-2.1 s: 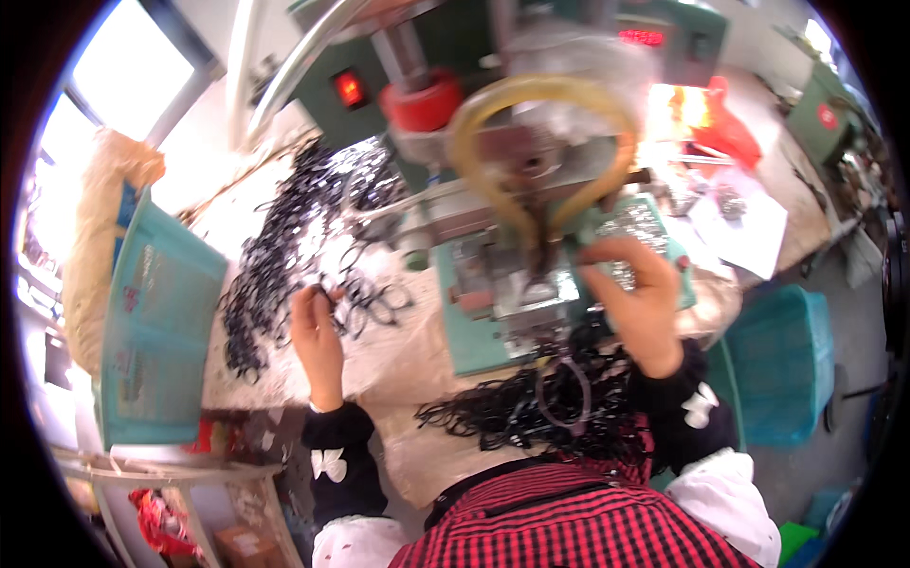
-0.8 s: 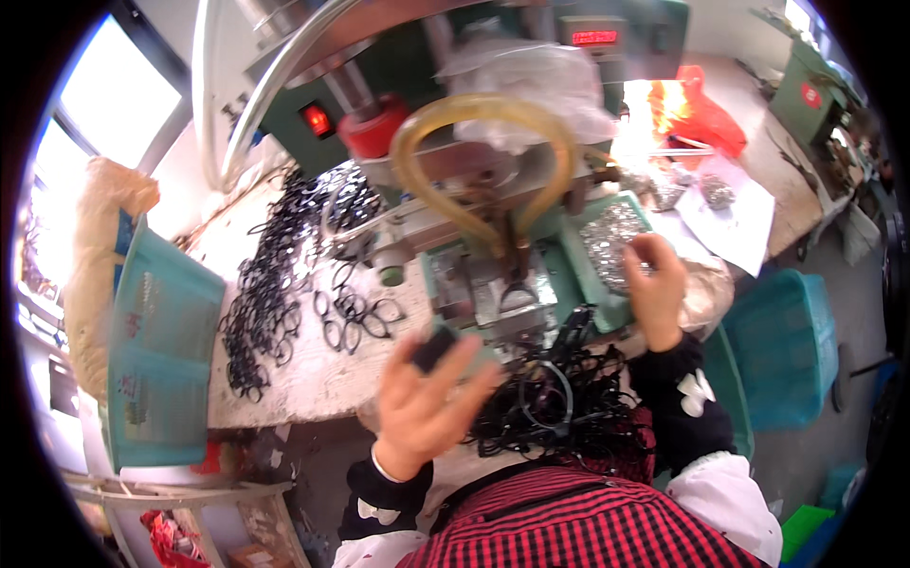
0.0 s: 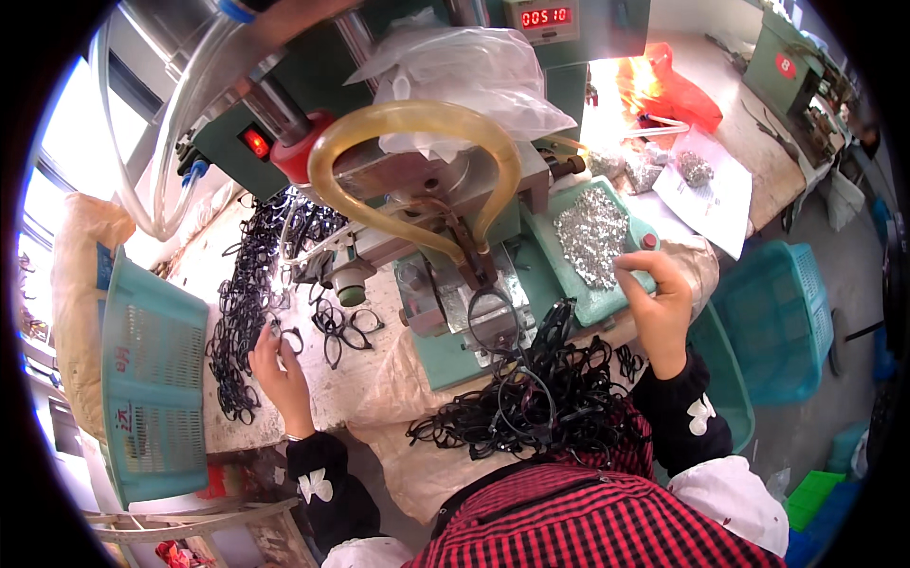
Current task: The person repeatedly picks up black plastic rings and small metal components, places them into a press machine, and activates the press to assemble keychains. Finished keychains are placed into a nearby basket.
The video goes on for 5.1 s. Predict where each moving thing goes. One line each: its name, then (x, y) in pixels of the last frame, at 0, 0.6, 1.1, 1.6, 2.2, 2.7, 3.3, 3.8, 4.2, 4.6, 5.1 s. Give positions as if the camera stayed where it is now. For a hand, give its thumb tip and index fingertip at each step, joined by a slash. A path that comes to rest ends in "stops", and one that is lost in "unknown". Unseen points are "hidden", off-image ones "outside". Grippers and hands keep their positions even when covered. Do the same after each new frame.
black eyeglass frame: (284, 338) (329, 327) (507, 361) (509, 358) (509, 358) (509, 358) hidden hidden hidden hidden hidden
black eyeglass frame: hidden hidden hidden hidden (296, 330) (329, 321) (451, 417) (506, 360) stops
black eyeglass frame: hidden hidden hidden hidden hidden hidden (364, 373) (364, 373) (364, 373) (361, 363) (336, 350)
left hand: (287, 343)/(285, 341) (319, 339)/(321, 322) (501, 370)/(526, 366) (489, 413)/(477, 395) (293, 339)/(291, 325) (320, 309)/(330, 300) (406, 363)/(454, 366) (513, 332)/(534, 359) (260, 415)/(268, 412) (366, 356)/(342, 362) (347, 345)/(342, 360)
right hand: (616, 273)/(616, 260) (491, 277)/(500, 228) (589, 251)/(592, 236) (587, 237)/(584, 223) (615, 254)/(616, 245) (515, 277)/(518, 240) (527, 298)/(522, 247) (576, 235)/(576, 229) (617, 244)/(613, 237) (574, 234)/(572, 226) (503, 276)/(511, 231)

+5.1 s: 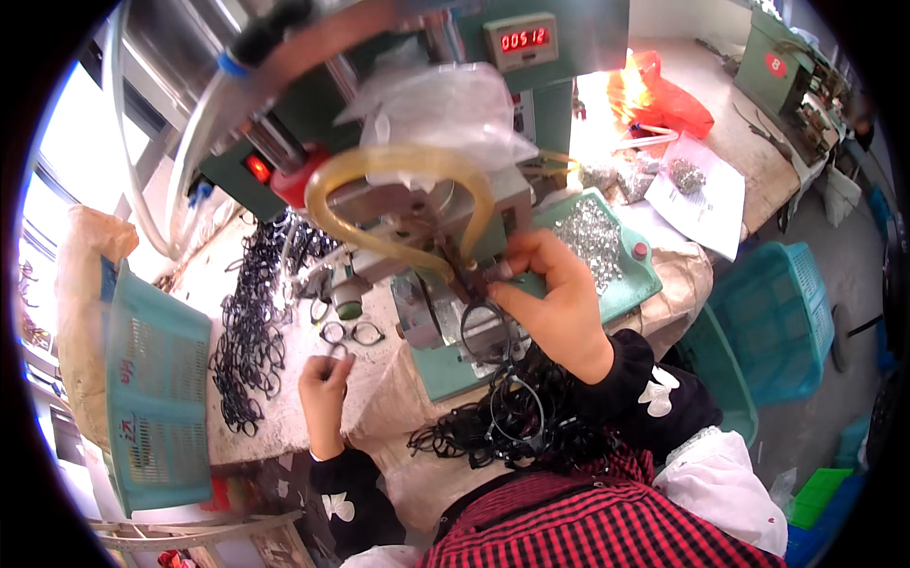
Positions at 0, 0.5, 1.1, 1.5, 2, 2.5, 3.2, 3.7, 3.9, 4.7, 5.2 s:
black eyeglass frame: (337, 364) (347, 379) (499, 369) (500, 369) (500, 369) (500, 369) hidden hidden hidden hidden hidden
black eyeglass frame: (351, 334) (351, 334) (351, 334) (351, 334) (351, 331) (335, 323) (454, 346) (502, 370) stops
black eyeglass frame: hidden hidden hidden hidden hidden hidden hidden hidden hidden (349, 346) (323, 345)
left hand: (348, 358)/(343, 373) (301, 351)/(341, 347) (494, 385)/(515, 375) (462, 406)/(456, 390) (341, 325)/(334, 323) (339, 322)/(340, 321) (427, 375)/(435, 361) (494, 390)/(506, 382) (334, 364)/(324, 351) (351, 339)/(348, 340) (315, 360)/(313, 346)
right hand: (495, 290)/(502, 246) (526, 318)/(521, 266) (586, 253)/(590, 249) (580, 249)/(577, 240) (592, 263)/(590, 255) (521, 284)/(518, 261) (539, 291)/(533, 258) (589, 257)/(590, 249) (607, 261)/(604, 249) (594, 297)/(592, 283) (485, 291)/(493, 240)

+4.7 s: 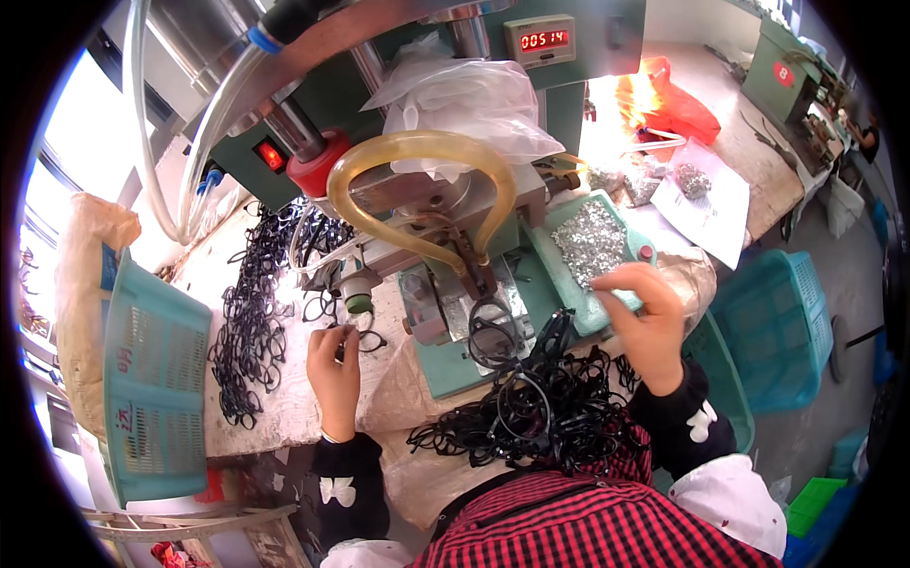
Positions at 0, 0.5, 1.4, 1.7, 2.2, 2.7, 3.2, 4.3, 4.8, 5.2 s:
black eyeglass frame: (351, 341) (327, 339) (510, 364) (508, 364) (508, 364) (503, 365) hidden hidden hidden hidden
black eyeglass frame: hidden hidden (320, 307) (320, 307) (310, 326) (329, 346) (508, 363) (505, 367) (505, 367) hidden
black eyeglass frame: hidden hidden (350, 353) (350, 353) (350, 353) (350, 353) (350, 353) (361, 358) (335, 317) (301, 375)
left hand: (354, 334)/(351, 335) (320, 354)/(318, 339) (502, 412)/(501, 393) (302, 363)/(300, 343) (285, 317)/(295, 309) (316, 330)/(335, 336) (513, 349)/(534, 372) (368, 364)/(373, 356) (333, 312)/(332, 306) (258, 353)/(283, 329)
right hand: (601, 298)/(599, 283) (494, 288)/(503, 237) (598, 257)/(596, 251) (585, 252)/(581, 240) (641, 288)/(640, 277) (498, 286)/(508, 243) (566, 271)/(564, 248) (588, 261)/(585, 249) (532, 291)/(531, 267) (487, 294)/(491, 248)

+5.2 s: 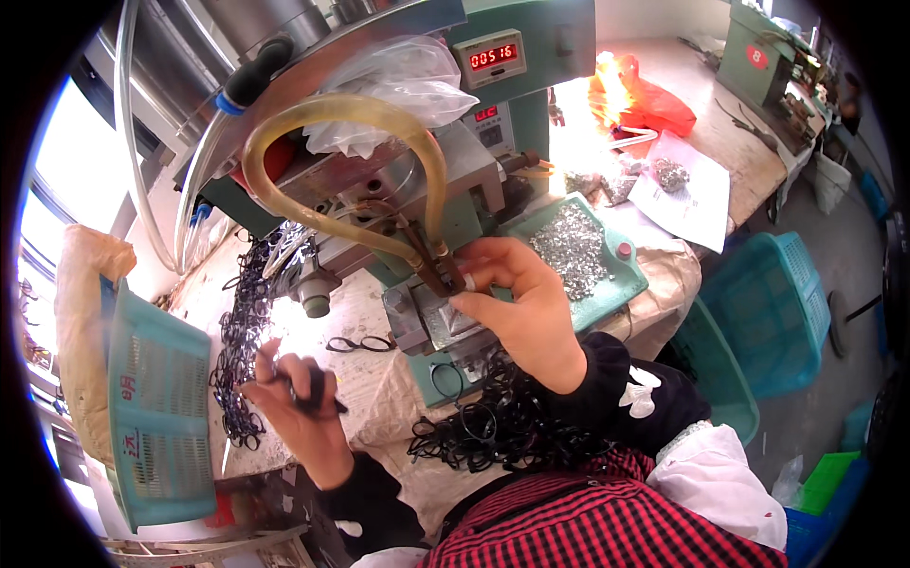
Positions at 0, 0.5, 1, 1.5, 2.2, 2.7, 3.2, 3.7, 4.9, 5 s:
black eyeglass frame: (299, 390) (491, 369) (495, 371) (495, 371) (489, 368) hidden hidden hidden hidden hidden
black eyeglass frame: (361, 344) (361, 344) (361, 344) (366, 340) (330, 353) (490, 369) (512, 357) (512, 357) hidden hidden
black eyeglass frame: hidden hidden hidden hidden hidden hidden hidden (243, 397) (494, 371) (494, 366)
left hand: (257, 372)/(278, 348) (489, 343)/(512, 371) (360, 416)/(365, 406) (360, 334)/(354, 343) (290, 365)/(292, 346) (492, 381)/(508, 371) (392, 387)/(378, 376) (268, 385)/(263, 387) (477, 340)/(508, 338) (474, 339)/(505, 336)
right hand: (465, 302)/(467, 258) (571, 268)/(571, 257) (573, 248)/(570, 241) (613, 276)/(610, 268) (469, 298)/(472, 254) (565, 269)/(563, 251) (599, 253)/(598, 246) (596, 262)/(595, 253) (530, 276)/(526, 254) (558, 266)/(558, 251)

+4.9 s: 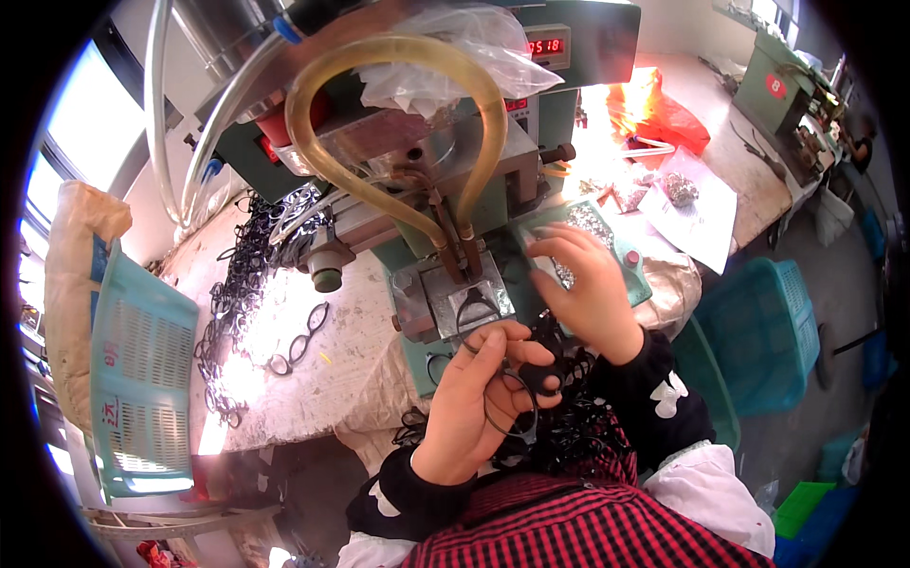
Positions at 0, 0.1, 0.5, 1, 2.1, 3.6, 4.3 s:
black eyeglass frame: (492, 366) (492, 362) (489, 363) (522, 344) hidden hidden hidden
black eyeglass frame: (309, 332) (309, 332) (309, 332) (309, 332) (399, 371) (499, 365) hidden
bunch of black eyeglass frames: (562, 415) (562, 415) (562, 415) (582, 414) hidden hidden hidden
left hand: (484, 332)/(516, 334) (482, 332)/(513, 331) (450, 387)/(470, 350) (570, 471)/(549, 426) (431, 460)/(395, 458) (337, 330)/(331, 340) (306, 312)/(311, 305)
right hand: (540, 273)/(538, 251) (566, 267)/(568, 251) (559, 251)/(557, 239) (588, 248)/(584, 241) (477, 297)/(483, 242) (618, 292)/(619, 281) (471, 289)/(481, 235)

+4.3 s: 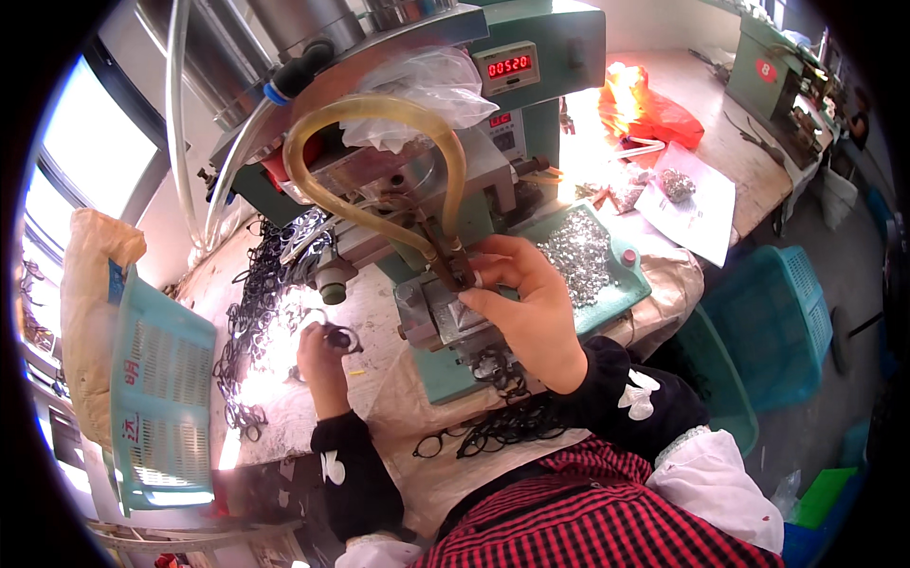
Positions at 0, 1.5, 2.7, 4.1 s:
black eyeglass frame: (330, 338) (518, 357) hidden hidden
black eyeglass frame: hidden (291, 361) (497, 370) (496, 368)
left hand: (320, 327)/(324, 321) (302, 335)/(292, 349) (501, 373)/(518, 362) (342, 342)/(345, 335)
right hand: (468, 295)/(475, 245) (583, 267)/(583, 258) (582, 270)/(583, 257) (506, 289)/(503, 277)

